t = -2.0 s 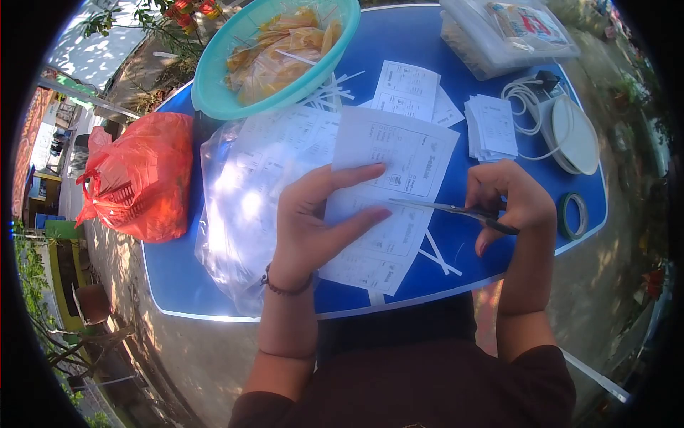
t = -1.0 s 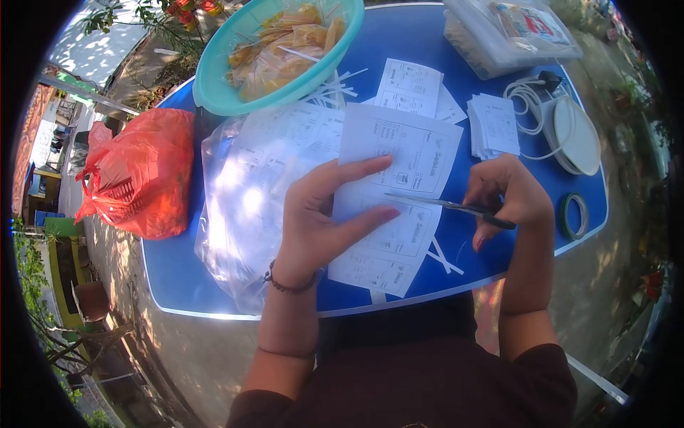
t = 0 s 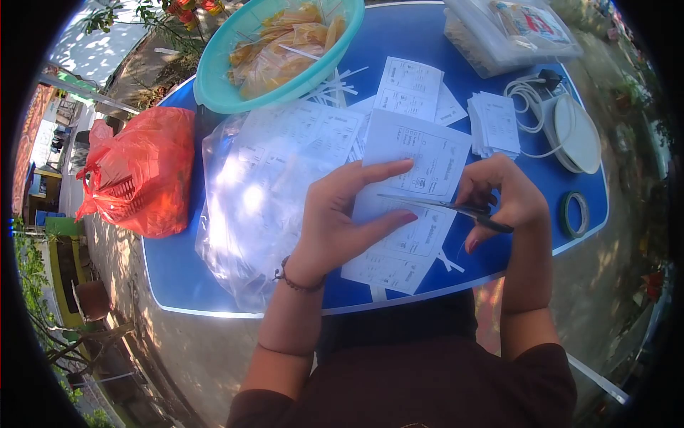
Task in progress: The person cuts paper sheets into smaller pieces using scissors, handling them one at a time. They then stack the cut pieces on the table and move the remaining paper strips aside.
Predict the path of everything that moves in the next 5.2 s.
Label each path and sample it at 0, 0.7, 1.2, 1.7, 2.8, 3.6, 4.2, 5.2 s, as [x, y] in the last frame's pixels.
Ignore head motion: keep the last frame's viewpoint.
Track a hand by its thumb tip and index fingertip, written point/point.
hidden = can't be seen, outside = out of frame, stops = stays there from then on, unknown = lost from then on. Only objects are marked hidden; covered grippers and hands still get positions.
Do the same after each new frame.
black-handled scissors: [455, 208] [454, 205] [456, 207] [454, 214] [452, 212] [447, 150] [466, 129] [446, 156]
printed paper sheet: [406, 200] [407, 200] [410, 191] [418, 211] [408, 245] [396, 216] [395, 225] [395, 225]
small printed paper piece: hidden hidden hidden hidden [431, 166] [395, 137] [403, 146] [357, 154]
left hand: [406, 221]/[407, 167] [408, 221]/[408, 166] [403, 219]/[411, 170] [411, 229]/[421, 182] [411, 228]/[420, 179] [392, 188]/[389, 148] [397, 186]/[377, 132] [374, 167]/[356, 146]
right hand: [469, 251]/[468, 211] [467, 242]/[473, 211] [471, 242]/[474, 211] [468, 254]/[460, 215] [464, 246]/[455, 210] [435, 195]/[449, 156] [443, 167]/[456, 136] [432, 207]/[442, 165]

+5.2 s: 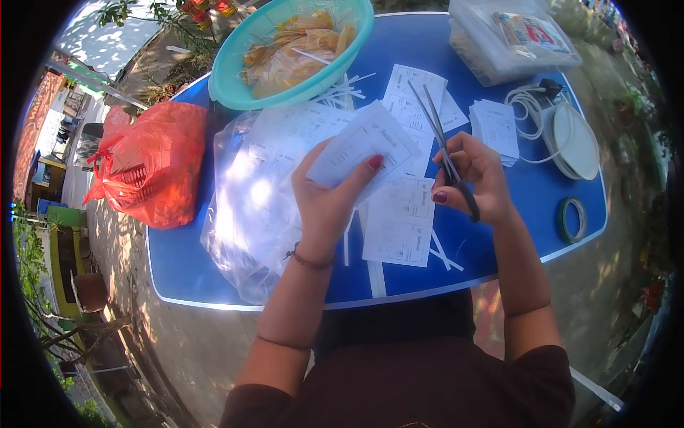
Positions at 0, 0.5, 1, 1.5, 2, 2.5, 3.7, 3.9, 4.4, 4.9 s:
black-handled scissors: [446, 155] [434, 177] [433, 175] [432, 173] [432, 170] [431, 169] [431, 165] [432, 163] [440, 153] [442, 148]
small printed paper piece: [363, 151] [355, 148] [351, 147] [349, 146] [348, 146] [353, 148] [373, 159] [373, 159] [393, 182] [389, 161]
left hand: [379, 163]/[363, 144] [369, 161]/[353, 142] [367, 159]/[352, 142] [365, 158]/[351, 141] [365, 158]/[351, 140] [369, 160]/[354, 142] [387, 170]/[374, 152] [389, 171]/[375, 152] [401, 195]/[392, 156] [407, 190]/[403, 173]
right hand: [432, 202]/[442, 164] [429, 222]/[438, 182] [427, 216]/[440, 182] [425, 213]/[440, 183] [424, 210]/[443, 185] [424, 211]/[442, 183] [422, 207]/[440, 180] [423, 203]/[443, 176] [429, 193]/[438, 159] [424, 195]/[437, 157]

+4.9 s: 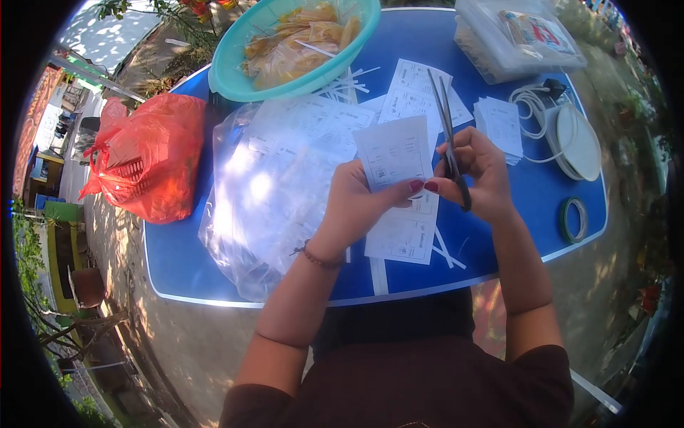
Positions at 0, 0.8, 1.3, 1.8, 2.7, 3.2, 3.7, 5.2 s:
black-handled scissors: [449, 144] [424, 176] [425, 176] [425, 176] [423, 174] [422, 172] [424, 172] [424, 179]
small printed paper piece: [394, 156] [345, 130] [344, 130] [345, 130] [340, 130] [339, 131] [343, 136] [373, 165]
left hand: [413, 187]/[408, 169] [385, 156]/[373, 141] [386, 154]/[374, 140] [387, 156]/[374, 141] [385, 156]/[371, 138] [383, 155]/[369, 137] [373, 154]/[364, 136] [380, 153]/[371, 144]
right hand: [430, 192]/[443, 154] [417, 223]/[424, 188] [418, 224]/[425, 189] [417, 223]/[426, 188] [414, 217]/[428, 189] [416, 214]/[429, 189] [419, 213]/[433, 192] [419, 226]/[428, 190]

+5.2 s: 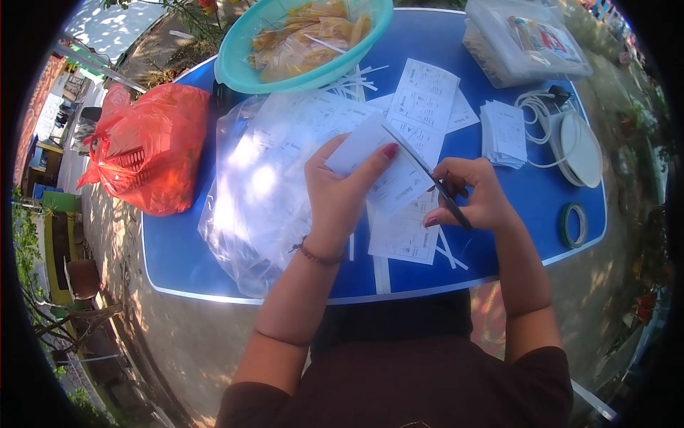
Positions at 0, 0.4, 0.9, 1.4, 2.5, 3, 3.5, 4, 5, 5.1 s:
black-handled scissors: [432, 179] [431, 176] [431, 174] [430, 174] [432, 166] [436, 158] [486, 125] [484, 124] [545, 121] [546, 120]
small printed paper piece: [383, 163] [382, 163] [381, 162] [381, 162] [391, 169] [394, 168] [433, 190] [414, 146] [510, 128] [510, 128]
left hand: [391, 151]/[381, 142] [392, 151]/[381, 140] [391, 151]/[380, 139] [391, 152]/[382, 140] [403, 159]/[392, 148] [405, 158]/[397, 146] [415, 192]/[412, 176] [404, 162]/[399, 154] [498, 184]/[489, 134] [506, 181]/[495, 134]
right hand: [427, 226]/[435, 190] [426, 224]/[435, 189] [424, 220]/[438, 191] [422, 216]/[435, 190] [424, 216]/[434, 184] [422, 202]/[430, 174] [451, 155]/[462, 137] [447, 160]/[460, 136] [528, 131]/[540, 122] [532, 134]/[544, 125]

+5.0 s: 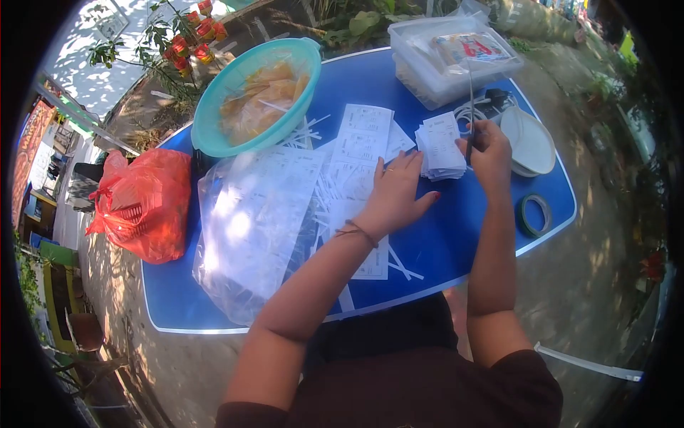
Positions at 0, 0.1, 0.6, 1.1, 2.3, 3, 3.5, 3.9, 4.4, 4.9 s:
black-handled scissors: [471, 126] [475, 124] [409, 140] [374, 180] [399, 143] [370, 177] [403, 213] [399, 223] stops
printed paper sheet: [369, 260] [369, 260] [369, 260] [372, 251] [366, 198] [354, 215] [331, 207] [351, 218] [352, 218] hidden
left hand: [435, 196]/[419, 154] [444, 191]/[427, 152] [395, 196]/[387, 167] [353, 228]/[324, 196] [336, 213]/[321, 192] [336, 221]/[330, 196] [320, 215]/[308, 189] [335, 229]/[327, 197] [335, 230]/[328, 198] unknown
right hand: [457, 141]/[468, 129] [464, 143]/[475, 130] [408, 170]/[418, 151] [384, 208]/[390, 187] [374, 179]/[388, 156] [367, 218]/[378, 189] [425, 246]/[422, 213] [418, 256]/[413, 223] stops

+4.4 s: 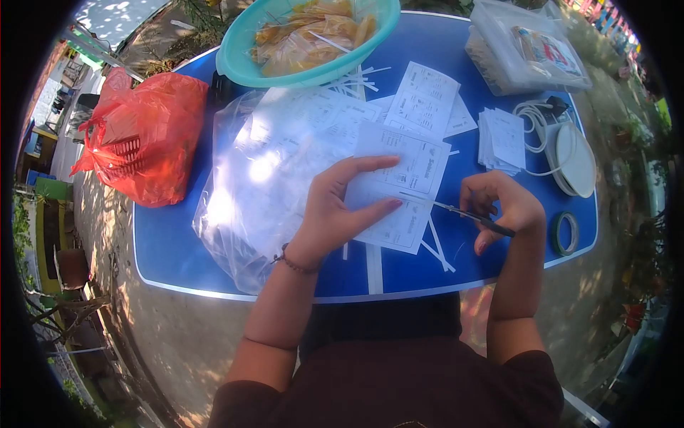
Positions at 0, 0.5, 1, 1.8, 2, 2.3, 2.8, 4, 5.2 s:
black-handled scissors: [460, 212] [458, 210] [457, 210] [454, 212] [450, 214] [447, 214] [445, 211] [443, 215] [443, 220]
printed paper sheet: [395, 188] hidden hidden [405, 193] [410, 198] [410, 198] [411, 197] [417, 200] [422, 211]
right hand: [479, 256]/[473, 214] [477, 255]/[476, 213] [475, 252]/[477, 213] [472, 253]/[473, 214] [469, 258]/[467, 217] [465, 258]/[461, 218] [463, 255]/[466, 216] [458, 254]/[441, 211] [461, 255]/[447, 217]

